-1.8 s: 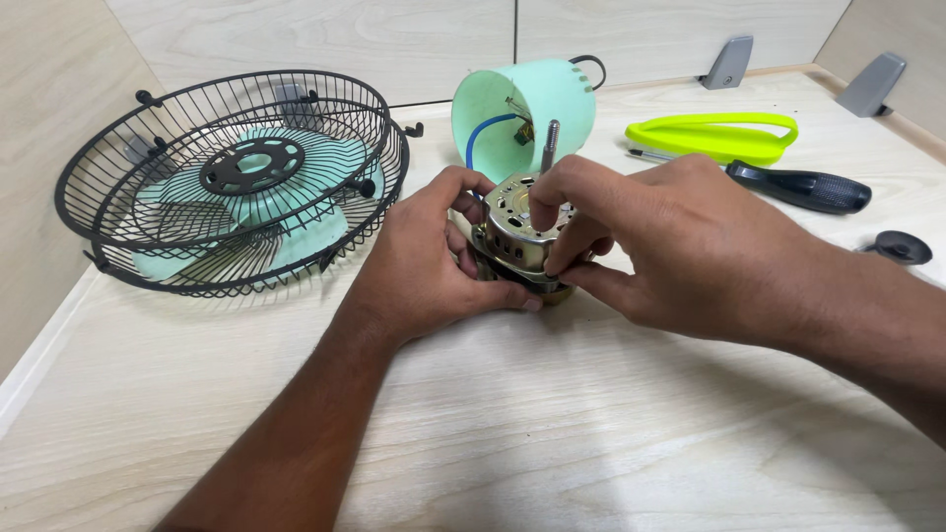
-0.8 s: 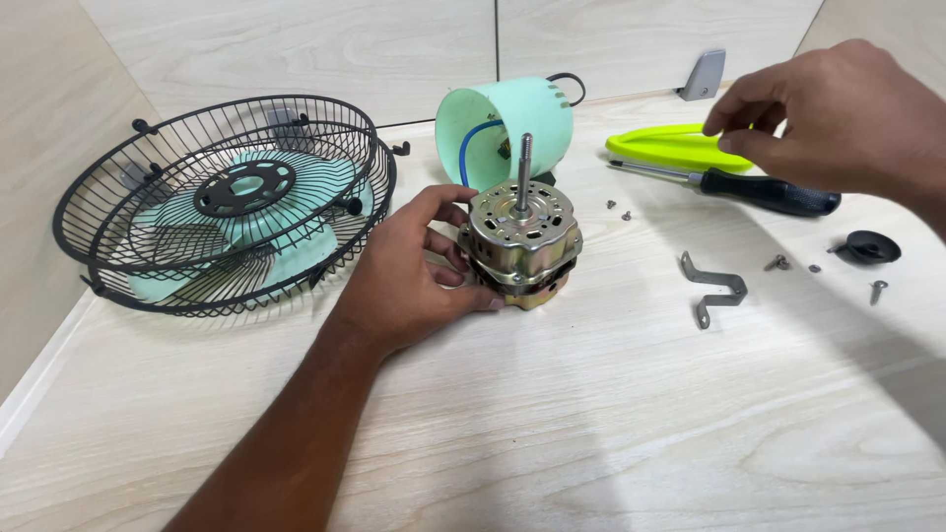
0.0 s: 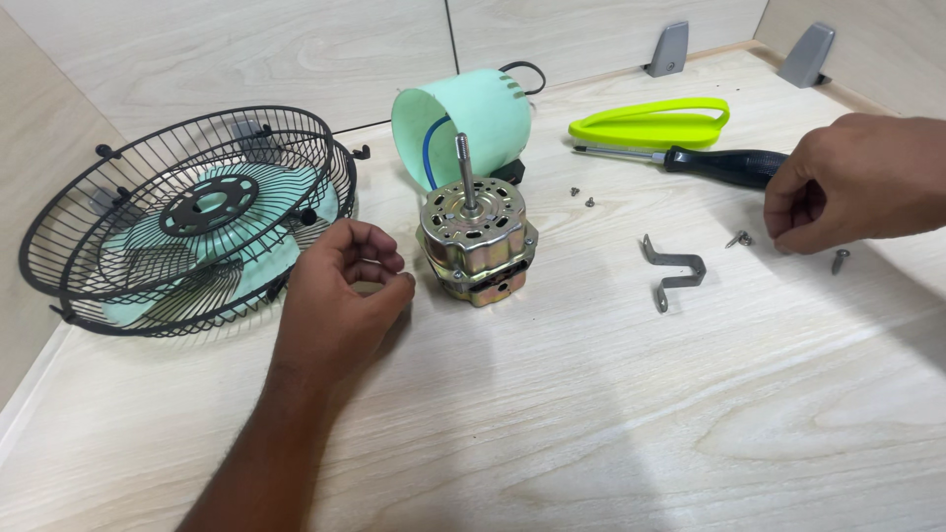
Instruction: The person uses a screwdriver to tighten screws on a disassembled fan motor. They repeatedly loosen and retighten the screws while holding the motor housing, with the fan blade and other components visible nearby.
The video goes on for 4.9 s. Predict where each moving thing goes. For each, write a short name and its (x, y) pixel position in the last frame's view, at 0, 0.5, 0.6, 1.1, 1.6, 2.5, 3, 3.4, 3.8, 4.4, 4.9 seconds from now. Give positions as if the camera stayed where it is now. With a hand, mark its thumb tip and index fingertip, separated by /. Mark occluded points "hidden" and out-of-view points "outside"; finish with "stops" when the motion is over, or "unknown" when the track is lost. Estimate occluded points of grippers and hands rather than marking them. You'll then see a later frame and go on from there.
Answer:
small metal nut: (778, 247) (516, 332) hidden hidden hidden hidden hidden hidden hidden hidden hidden
left hand: (411, 279)/(399, 257) (516, 339)/(523, 358) (502, 343)/(508, 358) (457, 332)/(462, 346) (442, 300)/(449, 315) (435, 296)/(448, 298) (449, 296)/(462, 296) (437, 304)/(445, 298) (432, 304)/(421, 288) (422, 196)/(427, 257) (442, 208)/(449, 266)
right hand: (788, 246)/(794, 233) (547, 340)/(543, 313) (520, 349)/(517, 322) (494, 295)/(514, 276) (468, 214)/(456, 200) (461, 207)/(446, 191) (463, 207)/(448, 191) (464, 207)/(450, 190) (464, 207)/(451, 193) (466, 208)/(447, 189) (538, 171)/(548, 140)

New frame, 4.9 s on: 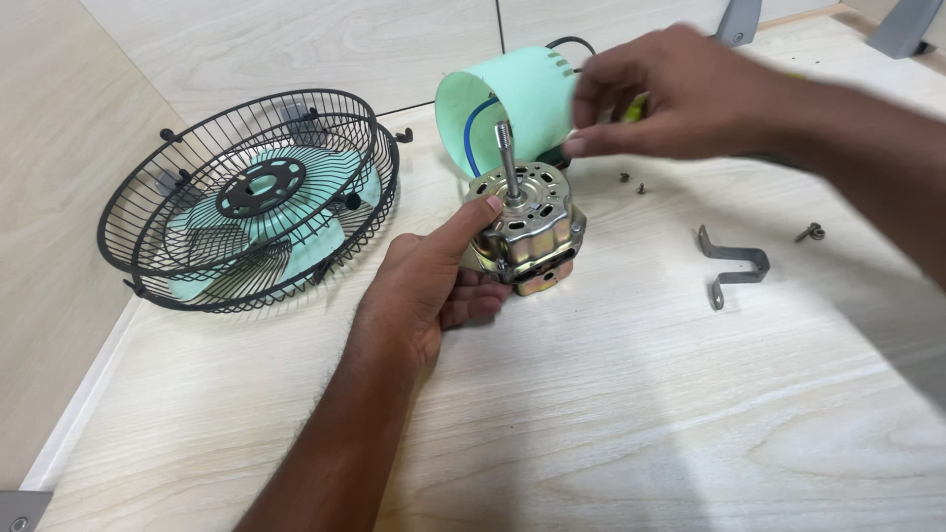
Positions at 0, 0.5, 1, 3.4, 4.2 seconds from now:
black-handled screwdriver: (769, 149) (767, 148) (673, 41) (484, 122) (472, 101)
left hand: (490, 200)/(495, 258) (493, 200)/(475, 226) (502, 203)/(487, 239) (492, 202)/(497, 231) (517, 204)/(500, 230)
right hand: (591, 161)/(603, 127) (805, 175)/(817, 131) (656, 104)/(638, 65) (502, 13)/(508, 17) outside

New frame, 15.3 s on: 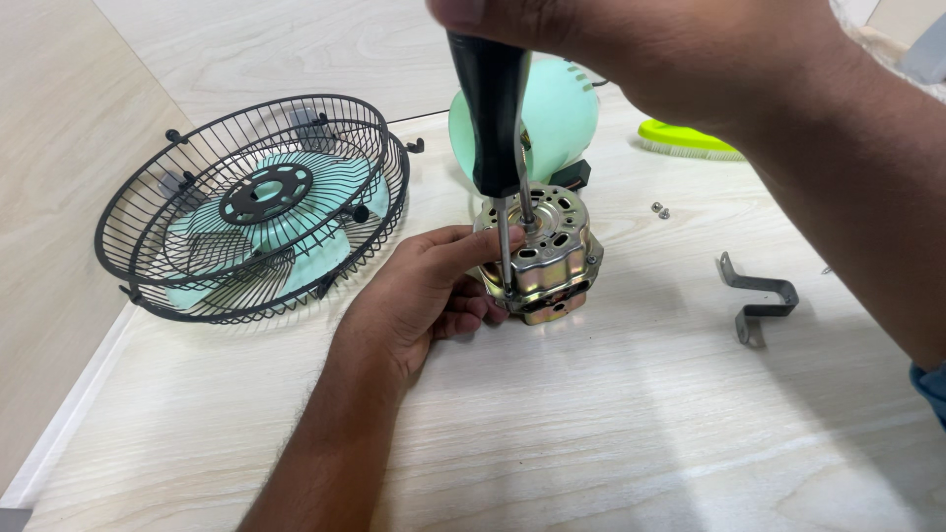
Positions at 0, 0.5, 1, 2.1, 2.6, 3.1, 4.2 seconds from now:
black-handled screwdriver: (495, 140) (489, 143) (482, 145) (481, 137) (484, 143) (477, 148) (488, 152)

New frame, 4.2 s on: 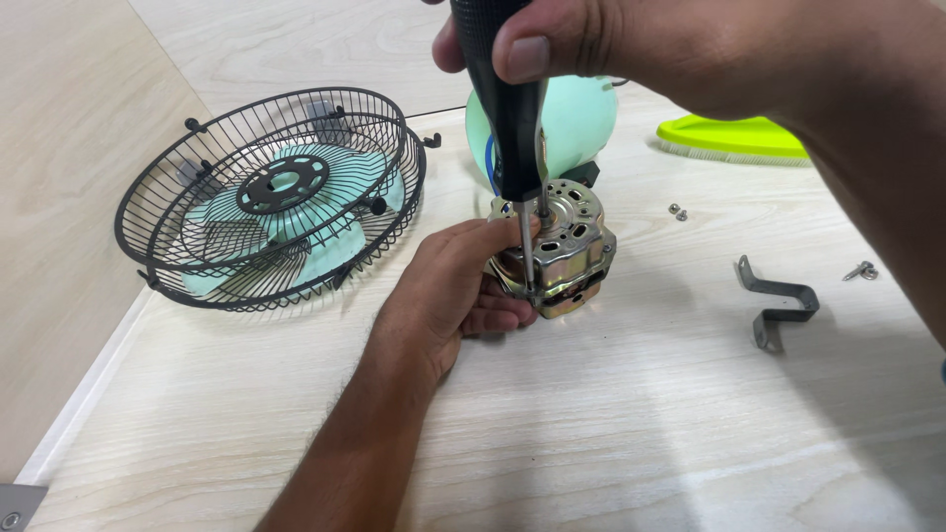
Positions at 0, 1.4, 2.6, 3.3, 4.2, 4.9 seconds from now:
metal fan motor: (562, 248) (548, 243) (562, 251) (574, 241) (570, 251) (568, 277)
black-handled screwdriver: (517, 145) (536, 104) (862, 180) (823, 197) (823, 197) hidden
small motor screw: hidden hidden (944, 261) hidden (760, 197) (539, 272)
left hand: (522, 218)/(529, 249) (523, 214)/(516, 252) (552, 324)/(526, 311) (571, 315)/(538, 314) (532, 321)/(492, 274) (509, 292)/(493, 255)
right hand: (499, 42)/(470, 30) outside (916, 187)/(900, 144) (941, 271)/(919, 235) (799, 198)/(786, 184) (547, 267)/(491, 230)

